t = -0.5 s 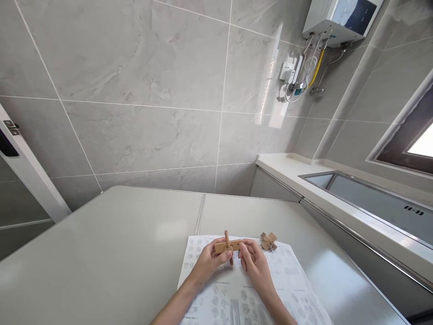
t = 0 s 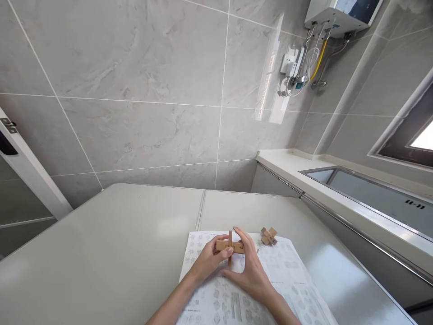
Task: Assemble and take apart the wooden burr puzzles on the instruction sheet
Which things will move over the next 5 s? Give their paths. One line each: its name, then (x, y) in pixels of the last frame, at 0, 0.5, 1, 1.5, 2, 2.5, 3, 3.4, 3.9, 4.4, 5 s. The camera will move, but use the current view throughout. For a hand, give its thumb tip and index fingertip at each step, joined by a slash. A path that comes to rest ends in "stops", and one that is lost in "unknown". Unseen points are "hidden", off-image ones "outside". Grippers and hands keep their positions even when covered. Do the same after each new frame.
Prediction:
flat wooden piece with closed slot: (230, 246) (216, 234) (221, 234) (224, 236) (229, 242) (231, 240) (231, 242) (232, 241) (238, 234) (232, 238) (242, 249)
flat notched wooden piece: (230, 247) (238, 246) (228, 256) (228, 251) (228, 260) stops
flat notched wooden piece: (229, 246) (217, 238) (223, 242) (226, 243) (229, 251) (233, 253) (233, 257) (235, 258) (233, 245) (228, 248) (221, 241)
left hand: (233, 248)/(232, 239) (220, 234)/(217, 228) (230, 253)/(219, 226) (233, 258)/(222, 228) (237, 269)/(227, 230) (239, 273)/(229, 232) (240, 277)/(229, 236) (242, 283)/(231, 235) (239, 257)/(228, 235) (234, 246)/(234, 245) (225, 239)/(223, 249)
right hand: (227, 266)/(234, 231) (232, 256)/(240, 229) (227, 269)/(231, 241) (228, 264)/(229, 241) (239, 242)/(236, 242) (241, 241)/(238, 241) (240, 242)/(238, 242) (241, 241)/(239, 241) (247, 239)/(246, 239) (241, 244)/(240, 246) (251, 236)/(245, 240)

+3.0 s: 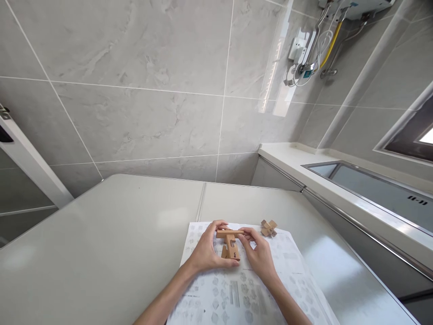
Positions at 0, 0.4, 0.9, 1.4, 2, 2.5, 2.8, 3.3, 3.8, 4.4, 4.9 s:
flat wooden piece with closed slot: (230, 233) (231, 231) (237, 225) (231, 228) (240, 240) (237, 253) (236, 254) (234, 251) (226, 243) (202, 225) (202, 226)
flat notched wooden piece: (227, 252) (227, 252) (227, 252) (227, 252) (227, 252) (227, 252) (227, 248) (226, 250) (220, 247) hidden hidden
flat notched wooden piece: (233, 246) (234, 247) (232, 236) (226, 238) (220, 232) (219, 247) (219, 247) (221, 253) hidden hidden (180, 231)
left hand: (238, 266)/(229, 227) (241, 271)/(230, 226) (238, 247)/(227, 226) (233, 237)/(233, 235) (225, 230)/(223, 239) (222, 234)/(217, 242) (225, 239)/(225, 234) (241, 276)/(239, 235) (233, 255)/(231, 233) (209, 227)/(205, 220) (210, 228)/(204, 220)
right hand: (239, 232)/(238, 233) (240, 232)/(239, 232) (246, 229)/(245, 230) (240, 235)/(239, 237) (250, 227)/(244, 231) (238, 234)/(235, 238) (238, 236)/(234, 238) (239, 237)/(233, 237) (239, 238)/(233, 237) (238, 239)/(233, 238) (243, 232)/(241, 232)

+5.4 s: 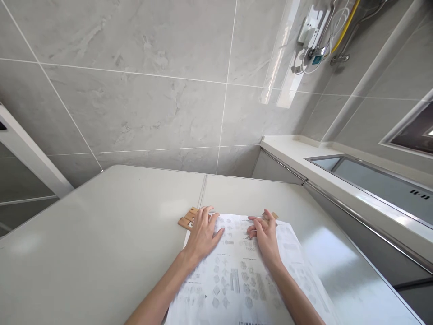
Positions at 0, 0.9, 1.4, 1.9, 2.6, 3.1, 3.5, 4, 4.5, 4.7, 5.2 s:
chunky wooden block burr puzzle: (270, 218) (248, 213) (229, 223) (231, 227) (233, 234) (232, 235) (233, 234) (232, 235) (234, 233) (234, 229) (233, 240)
left hand: (221, 227)/(221, 218) (233, 232)/(233, 225) (231, 223)/(234, 222) (236, 240)/(235, 220) (236, 251)/(239, 227) (236, 250)/(239, 228) (235, 250)/(239, 227) (235, 252)/(238, 226) (235, 244)/(238, 221) (240, 247)/(236, 217) (239, 257)/(243, 234)
right hand: (254, 218)/(264, 209) (252, 216)/(251, 222) (231, 239)/(233, 242) (235, 235)/(227, 247) (231, 245)/(234, 259) (229, 246)/(231, 257) (231, 245)/(228, 256) (229, 243)/(233, 259) (228, 239)/(235, 257) (229, 237)/(230, 242) (233, 251)/(229, 259)

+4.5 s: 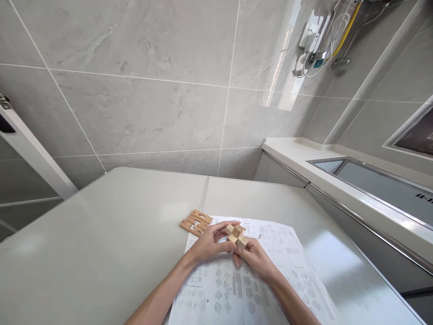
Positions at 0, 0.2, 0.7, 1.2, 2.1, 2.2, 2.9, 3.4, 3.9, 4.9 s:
left hand: (238, 247)/(240, 225) (242, 251)/(239, 220) (241, 261)/(246, 237) (243, 269)/(247, 238) (234, 230)/(242, 229) (233, 228)/(242, 231) (231, 227)/(242, 229) (243, 247)/(241, 227) (245, 249)/(241, 227) (231, 229)/(239, 225)
right hand: (231, 242)/(237, 260) (232, 240)/(232, 245) (235, 255)/(231, 263) (233, 256)/(238, 265) (231, 241)/(234, 252) (229, 243)/(235, 255) (230, 242)/(238, 258) (233, 248)/(233, 255) (235, 251)/(235, 255) (231, 240)/(234, 254)

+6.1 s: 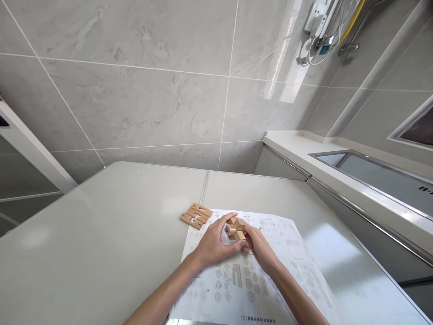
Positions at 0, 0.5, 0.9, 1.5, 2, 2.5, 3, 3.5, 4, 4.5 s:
left hand: (241, 241)/(238, 216) (240, 242)/(237, 220) (241, 242)/(238, 218) (242, 244)/(238, 219) (242, 244)/(238, 218) (241, 246)/(244, 230) (242, 249)/(243, 229) (242, 253)/(246, 234) (244, 254)/(245, 230) (242, 243)/(238, 216)
right hand: (241, 221)/(240, 239) (240, 224)/(234, 235) (240, 224)/(235, 236) (242, 221)/(233, 229) (242, 221)/(239, 231) (237, 241)/(236, 253) (235, 241)/(241, 259) (235, 247)/(232, 260) (234, 245)/(241, 262) (235, 231)/(230, 235)

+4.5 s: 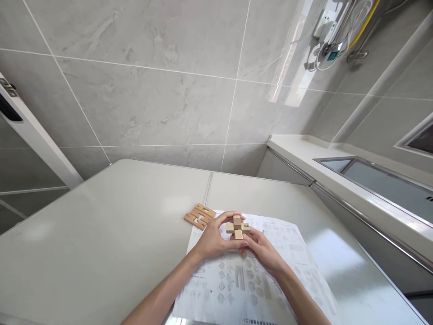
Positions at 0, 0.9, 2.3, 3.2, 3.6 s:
chunky wooden block burr puzzle: (237, 227) (237, 237) (238, 225) (239, 226) (240, 229)
left hand: (248, 244)/(244, 217) (250, 260)/(243, 234) (246, 236)/(239, 214) (244, 240)/(241, 216) (246, 244)/(244, 220)
right hand: (240, 232)/(235, 236) (241, 245)/(242, 257) (237, 234)/(237, 229) (244, 230)/(245, 243) (247, 229)/(250, 246)

